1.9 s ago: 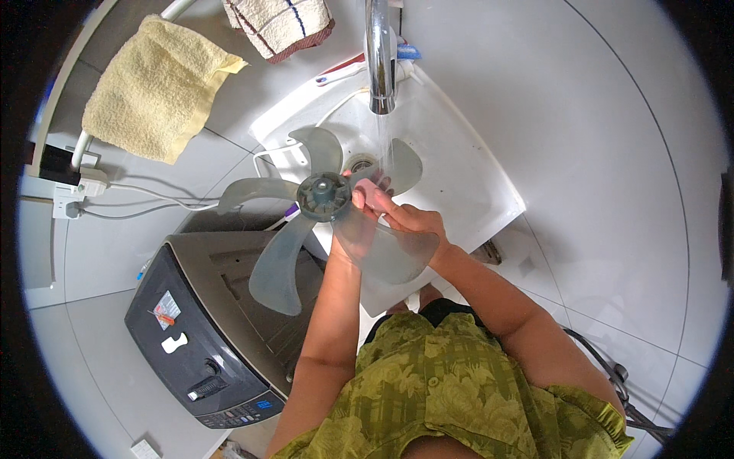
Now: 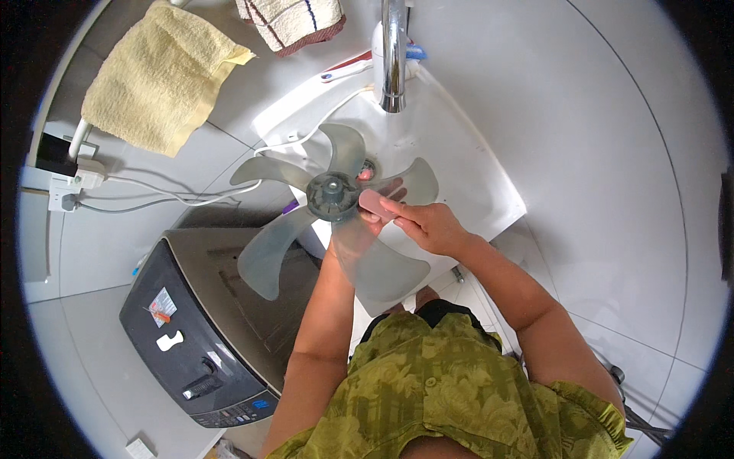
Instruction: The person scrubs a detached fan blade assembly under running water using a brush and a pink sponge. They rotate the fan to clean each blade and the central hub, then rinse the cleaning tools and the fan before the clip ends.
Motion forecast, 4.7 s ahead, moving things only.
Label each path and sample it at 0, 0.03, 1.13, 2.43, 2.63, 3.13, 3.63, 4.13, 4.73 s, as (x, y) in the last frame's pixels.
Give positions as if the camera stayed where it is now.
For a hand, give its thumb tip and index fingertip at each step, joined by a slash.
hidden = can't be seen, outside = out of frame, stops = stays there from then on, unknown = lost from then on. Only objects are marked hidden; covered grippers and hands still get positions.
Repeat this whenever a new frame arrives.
translucent gray fan blade assembly: (333, 196) (334, 194) (327, 183) (280, 196) (270, 202) (275, 198) (288, 198) (285, 192) (299, 189)
pink scrub brush: (378, 205) (380, 205) (375, 192) (408, 164) (385, 192) (378, 197) (392, 159) (391, 197) (415, 159)
left hand: (380, 219)/(371, 175) (380, 219)/(372, 174) (379, 207)/(373, 163) (365, 192)/(349, 160) (354, 191)/(336, 161) (362, 196)/(348, 164) (374, 209)/(362, 173) (380, 201)/(369, 164) (386, 208)/(379, 173)
right hand: (399, 223)/(384, 198) (401, 223)/(385, 198) (396, 214)/(385, 188) (405, 188)/(414, 162) (399, 215)/(396, 188) (395, 215)/(391, 193) (399, 184)/(400, 161) (402, 220)/(400, 197) (424, 176)/(423, 156)

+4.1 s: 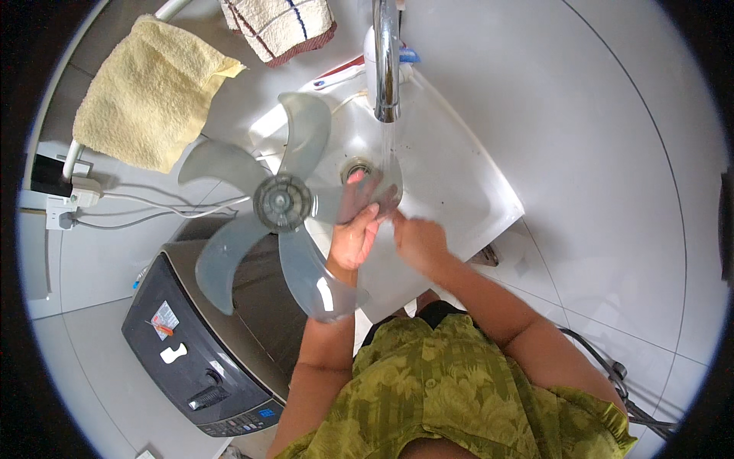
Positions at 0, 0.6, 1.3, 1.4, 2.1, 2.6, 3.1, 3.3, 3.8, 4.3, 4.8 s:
translucent gray fan blade assembly: (282, 203) (296, 199) (290, 204) (290, 204) (302, 196) (308, 185) (305, 187) (305, 189) (293, 210) (310, 211) (310, 217)
pink scrub brush: (389, 203) (412, 165) (383, 210) (394, 192) (384, 205) (399, 183) (405, 182) (408, 186) (391, 230) (385, 181) (371, 203)
left hand: (378, 209)/(366, 172) (384, 216)/(376, 181) (361, 185)/(359, 165) (360, 186)/(358, 165) (352, 188)/(372, 166) (349, 184)/(378, 161) (366, 195)/(374, 177) (366, 207)/(366, 179) (331, 182)/(323, 160) (339, 182)/(348, 157) (342, 194)/(355, 171)
right hand: (401, 226)/(398, 203) (421, 181)/(419, 161) (400, 229)/(399, 200) (404, 221)/(403, 191) (401, 230)/(399, 197) (412, 213)/(412, 183) (407, 206)/(406, 196) (408, 206)/(406, 199) (391, 261)/(389, 247) (407, 209)/(399, 188) (397, 209)/(388, 190)

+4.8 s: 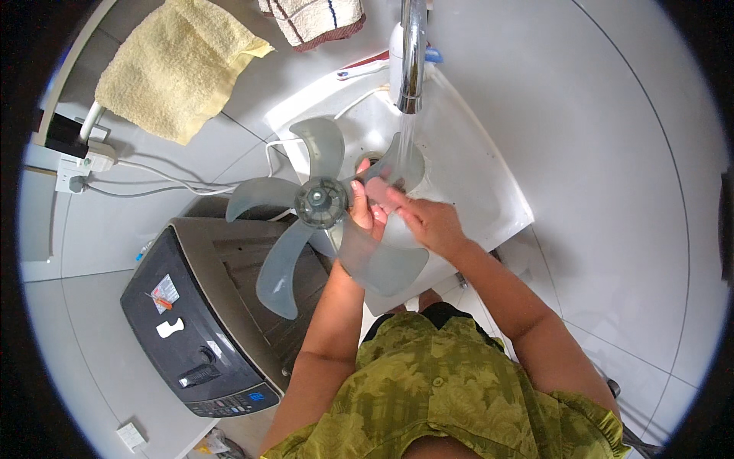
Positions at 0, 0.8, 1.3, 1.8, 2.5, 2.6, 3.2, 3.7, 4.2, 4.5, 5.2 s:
translucent gray fan blade assembly: (321, 202) (334, 203) (340, 198) (397, 174) (404, 154) (400, 155) (410, 169) (446, 180) (415, 185) (400, 184) (377, 177)
pink scrub brush: (383, 194) (419, 157) (459, 165) (505, 161) (513, 171) (506, 172) (512, 188) (553, 189) (431, 166) (441, 157) (442, 189)
left hand: (355, 182)/(370, 161) (378, 193)/(390, 173) (394, 195)/(400, 175) (396, 225)/(398, 210) (382, 180)/(383, 178) (384, 174)/(386, 177) (389, 183)/(396, 186) (433, 220)/(415, 182) (433, 214)/(409, 162) (379, 198)/(363, 155) (310, 186)/(315, 167)
right hand: (409, 203)/(401, 183) (427, 179)/(421, 161) (449, 186)/(455, 180) (497, 179)/(496, 180) (495, 184)/(494, 181) (488, 187)/(487, 183) (497, 203)/(495, 199) (528, 209)/(525, 203) (417, 207)/(426, 187) (436, 185)/(437, 179) (443, 214)/(451, 206)

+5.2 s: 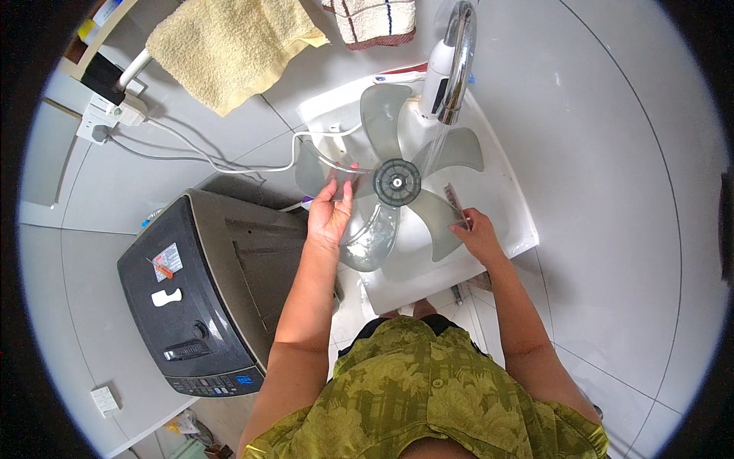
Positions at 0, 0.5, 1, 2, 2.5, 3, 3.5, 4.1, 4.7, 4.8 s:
translucent gray fan blade assembly: (397, 182) (385, 181) (382, 198) (340, 205) (351, 198) (358, 191) (360, 190) (360, 189) (331, 187) (329, 187)
pink scrub brush: (455, 203) (460, 194) (456, 201) (428, 226) (457, 178) (422, 174) (406, 176) (419, 172) (419, 202) (431, 192)
left hand: (332, 181)/(338, 164) (346, 190)/(352, 189) (359, 211)/(359, 189) (382, 179)/(381, 158) (416, 192)/(404, 162) (420, 202)/(409, 170) (423, 196)/(421, 176) (422, 197)/(419, 170) (392, 172)/(391, 154) (391, 170)/(390, 153)
right hand: (453, 227)/(461, 221) (459, 220)/(460, 217) (456, 221)/(456, 227) (419, 256)/(420, 256) (470, 192)/(471, 175) (445, 181)/(439, 169) (433, 183)/(429, 169) (440, 182)/(436, 170) (440, 213)/(436, 194) (451, 204)/(448, 185)

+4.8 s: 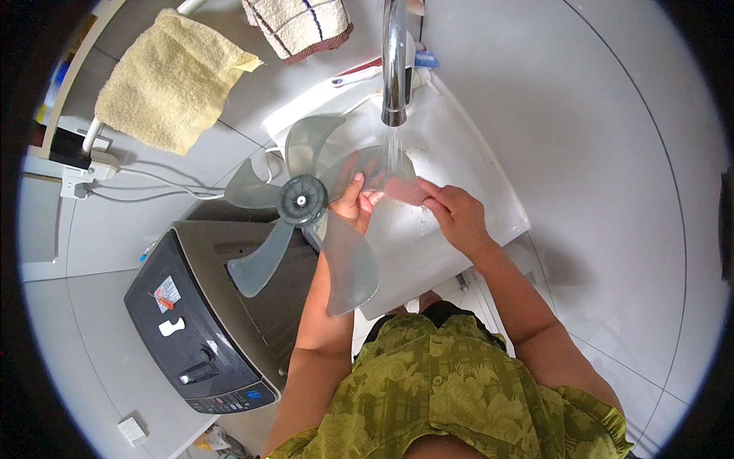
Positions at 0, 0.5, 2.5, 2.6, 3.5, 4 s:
translucent gray fan blade assembly: (302, 201) (293, 216) (301, 220) (306, 219) (301, 226) (311, 228)
pink scrub brush: (405, 192) (405, 189) (409, 191) (406, 181) (439, 187) (406, 179)
left hand: (360, 175)/(360, 155) (373, 183)/(362, 158) (380, 185)/(373, 164) (384, 187)/(377, 165) (371, 182)/(365, 157) (374, 176)/(370, 157)
right hand: (428, 202)/(423, 181) (414, 210)/(416, 180) (418, 213)/(423, 184) (416, 204)/(420, 175) (444, 211)/(450, 183) (414, 202)/(419, 174)

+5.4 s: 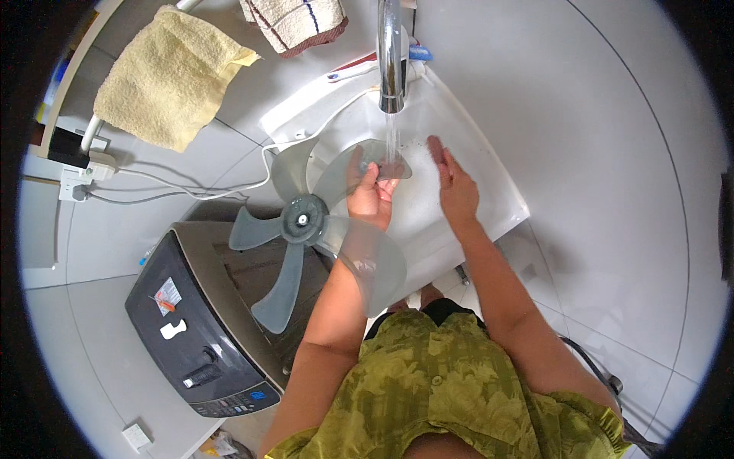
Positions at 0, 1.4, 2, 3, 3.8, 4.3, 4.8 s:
translucent gray fan blade assembly: (304, 219) (316, 200) (315, 205) (308, 213) (325, 206) (324, 199) (314, 198)
pink scrub brush: (437, 153) (443, 154) (428, 186) (426, 172) (380, 175) (374, 168) (419, 157)
left hand: (372, 164)/(359, 148) (414, 193)/(409, 167) (341, 191)/(348, 176) (336, 189)/(344, 167) (349, 188)/(357, 165) (349, 179)/(356, 158) (344, 178)/(351, 154)
right hand: (438, 169)/(443, 152) (440, 173)/(452, 158) (423, 212)/(420, 198) (413, 193)/(414, 185) (405, 182)/(398, 167) (401, 176)/(394, 162) (430, 166)/(424, 152)

